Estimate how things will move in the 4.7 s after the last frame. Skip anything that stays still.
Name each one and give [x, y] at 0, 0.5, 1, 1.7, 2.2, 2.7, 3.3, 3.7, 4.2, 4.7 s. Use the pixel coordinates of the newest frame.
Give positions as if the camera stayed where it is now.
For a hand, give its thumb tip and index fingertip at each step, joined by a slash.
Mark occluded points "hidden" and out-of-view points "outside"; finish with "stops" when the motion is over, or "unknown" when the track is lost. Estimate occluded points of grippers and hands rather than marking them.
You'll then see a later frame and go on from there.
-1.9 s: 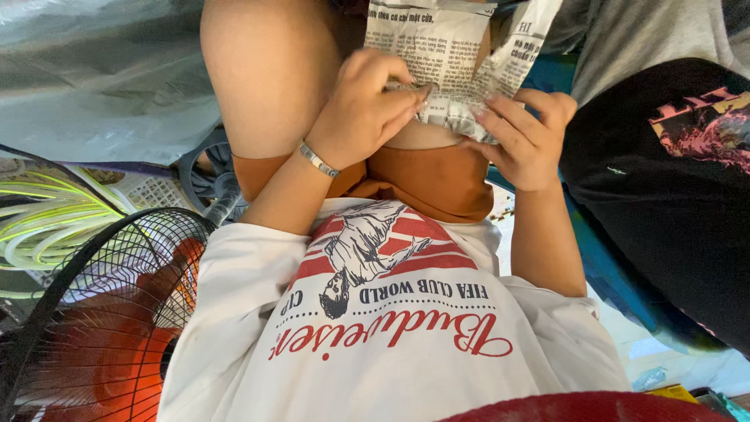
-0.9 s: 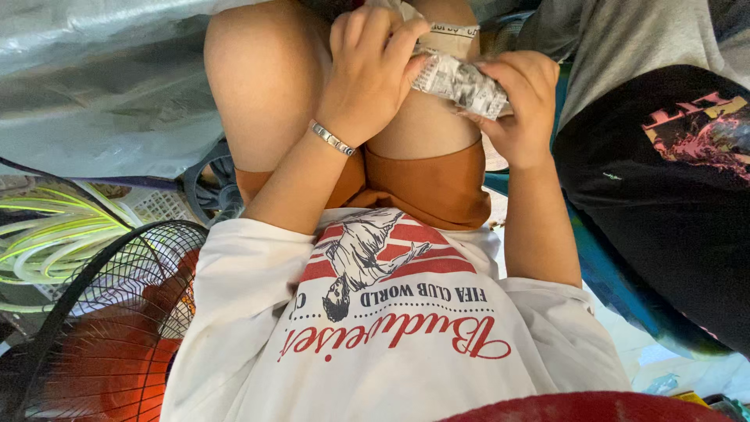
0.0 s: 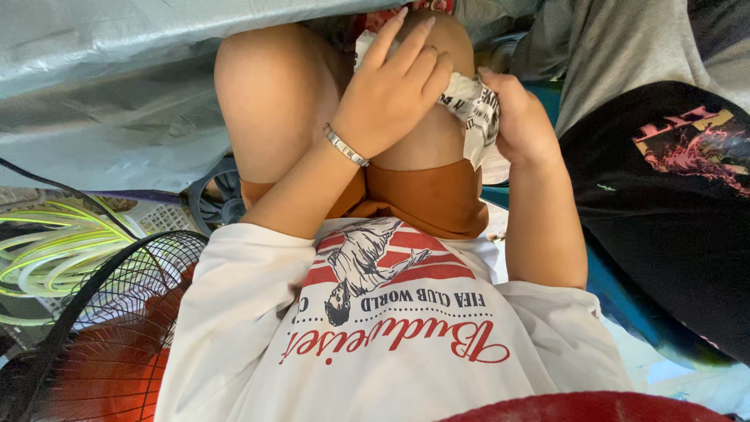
small newspaper-wrapped bundle: [455, 91] [443, 131] [441, 143] [435, 151] [429, 171] [422, 176] [425, 179] [433, 159] [429, 146] [413, 155]
left hand: [428, 77]/[436, 58] [419, 130]/[414, 123] [426, 161]/[415, 135] [422, 171]/[411, 145] [436, 195]/[446, 169] [443, 198]/[446, 188] [435, 199]/[439, 198] [447, 172]/[444, 160] [408, 138]/[403, 134] [392, 108]/[376, 133]
right hand: [490, 73]/[468, 83] [476, 147]/[497, 114] [491, 144]/[530, 145] [436, 172]/[451, 166] [466, 196]/[480, 175] [468, 167]/[487, 145] [467, 172]/[470, 134] [483, 117]/[469, 124] [462, 110]/[447, 122] [419, 171]/[434, 137]

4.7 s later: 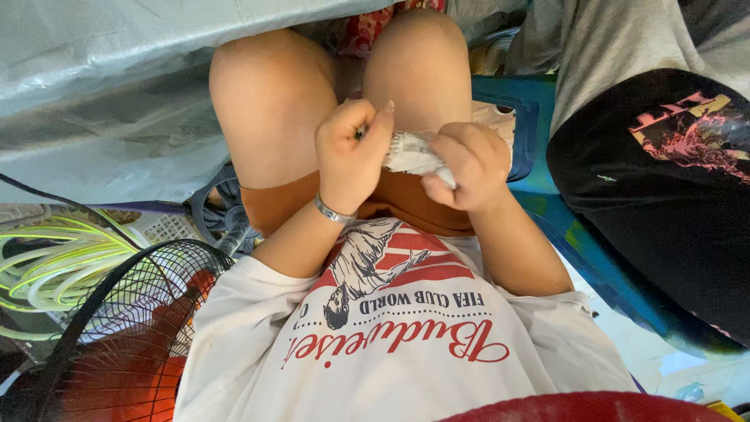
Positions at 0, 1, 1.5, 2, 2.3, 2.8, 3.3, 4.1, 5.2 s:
small newspaper-wrapped bundle: [410, 154] [403, 133] [406, 140] [422, 154] [419, 135] [423, 146] [421, 140] [411, 103] outside
left hand: [387, 109]/[372, 133] [388, 100]/[373, 130] [382, 112]/[370, 134] [415, 160]/[397, 157] [401, 104]/[374, 126] [414, 129]/[387, 138] [405, 149]/[404, 133] [373, 53]/[387, 51] [380, 100]/[390, 91]
right hand: [417, 170]/[430, 135] [396, 167]/[401, 131] [401, 157]/[408, 128] [423, 129]/[418, 137] [423, 148]/[434, 119] [435, 124]/[440, 137] [429, 109]/[430, 117] [435, 139]/[439, 92] outside

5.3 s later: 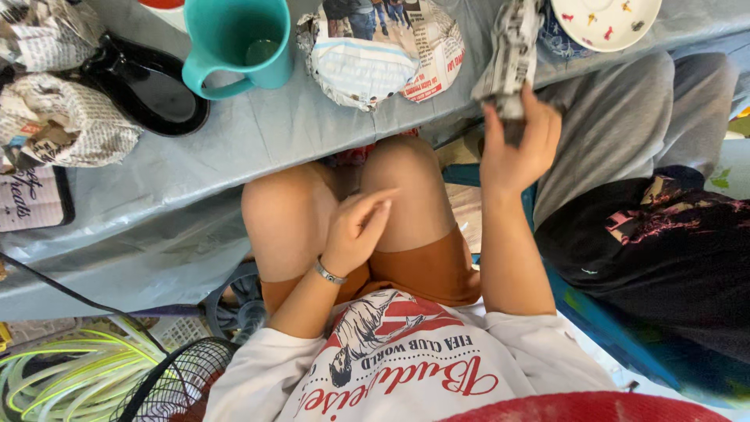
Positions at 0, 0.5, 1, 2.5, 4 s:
small newspaper-wrapped bundle: [511, 56] [403, 175] [378, 186] [404, 261] [483, 72]
left hand: [385, 205]/[392, 192] [412, 185]/[431, 164] [398, 193]/[409, 213] [390, 226]/[425, 270] [352, 177]/[388, 186]
right hand: [488, 107]/[527, 87] [407, 232]/[438, 211] [435, 233]/[411, 210] [433, 237]/[411, 222] [459, 102]/[517, 16]

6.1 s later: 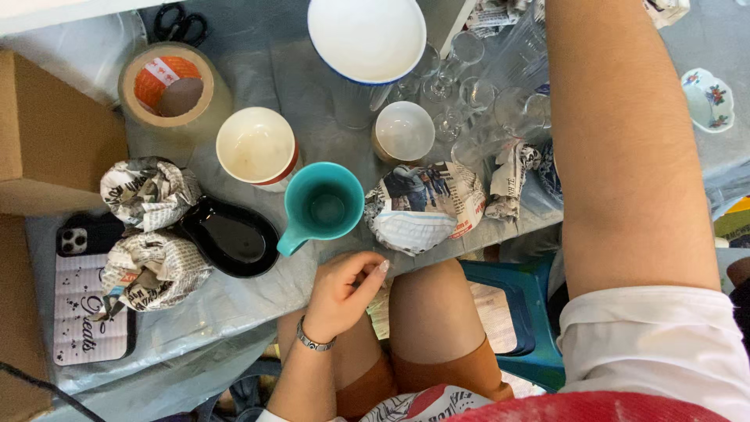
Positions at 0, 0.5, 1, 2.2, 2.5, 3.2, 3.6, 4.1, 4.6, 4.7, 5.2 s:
large newspaper sheet: hidden hidden hidden [449, 287] [453, 306] [412, 299] [367, 320] [377, 328] [434, 270] [478, 283] [524, 280]
left hand: [382, 270]/[381, 264] [385, 268]/[385, 259] [376, 259]/[379, 251] [419, 333]/[394, 315] [363, 339]/[362, 317] [357, 309]/[304, 302] [443, 364]/[434, 359] [423, 371]/[431, 360] [358, 388]/[343, 344] [339, 379]/[338, 355] [420, 404]/[431, 375]

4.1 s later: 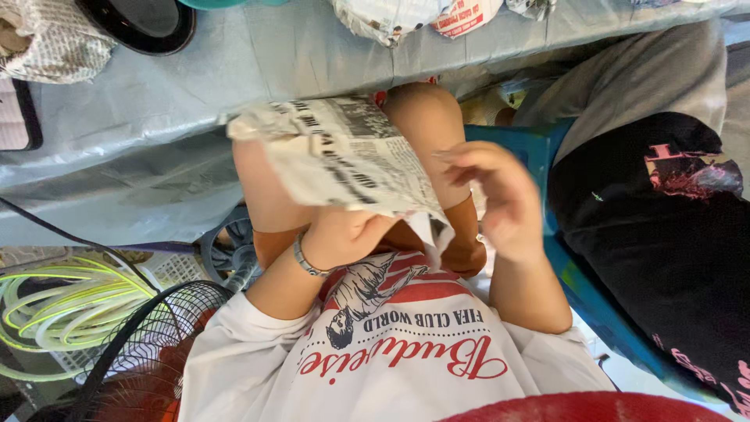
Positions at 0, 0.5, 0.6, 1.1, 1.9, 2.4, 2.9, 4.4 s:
large newspaper sheet: [352, 164] [427, 106] [476, 127] [531, 122] [439, 154] [433, 169] [421, 159] [452, 147]
left hand: [397, 211]/[406, 201] [329, 221]/[314, 178] [312, 213]/[311, 190] [393, 244]/[409, 221] [362, 171]/[377, 164] [367, 178]/[367, 143] [356, 184]/[345, 148] [409, 219]/[414, 177]
right hand: [465, 184]/[457, 174] [565, 122]/[565, 132] [668, 83]/[664, 93] outside unknown

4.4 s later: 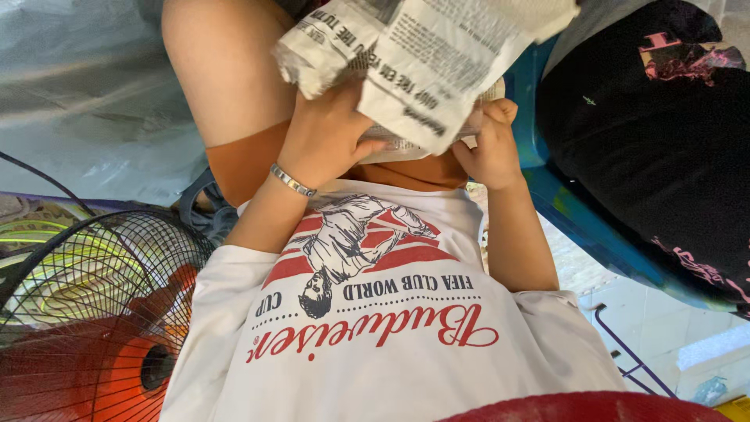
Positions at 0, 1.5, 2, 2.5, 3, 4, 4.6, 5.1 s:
large newspaper sheet: [428, 64] [435, 99] [439, 99] [421, 84] [395, 57] [389, 27] [415, 46] [416, 48]
tall clear glass: hidden hidden [448, 86] [445, 63] hidden hidden hidden hidden
left hand: [385, 146]/[387, 94] [387, 103]/[370, 75] [384, 95]/[370, 68] [392, 77]/[394, 43] [339, 71]/[328, 64] [402, 90]/[406, 32] [408, 114]/[400, 48] [402, 101]/[406, 42]
right hand: [453, 140]/[457, 119] [502, 123]/[505, 104] [506, 132]/[520, 122] [436, 113]/[433, 74] [430, 102]/[426, 30] [434, 32]/[435, 8] [439, 113]/[427, 44] [425, 104]/[426, 27]

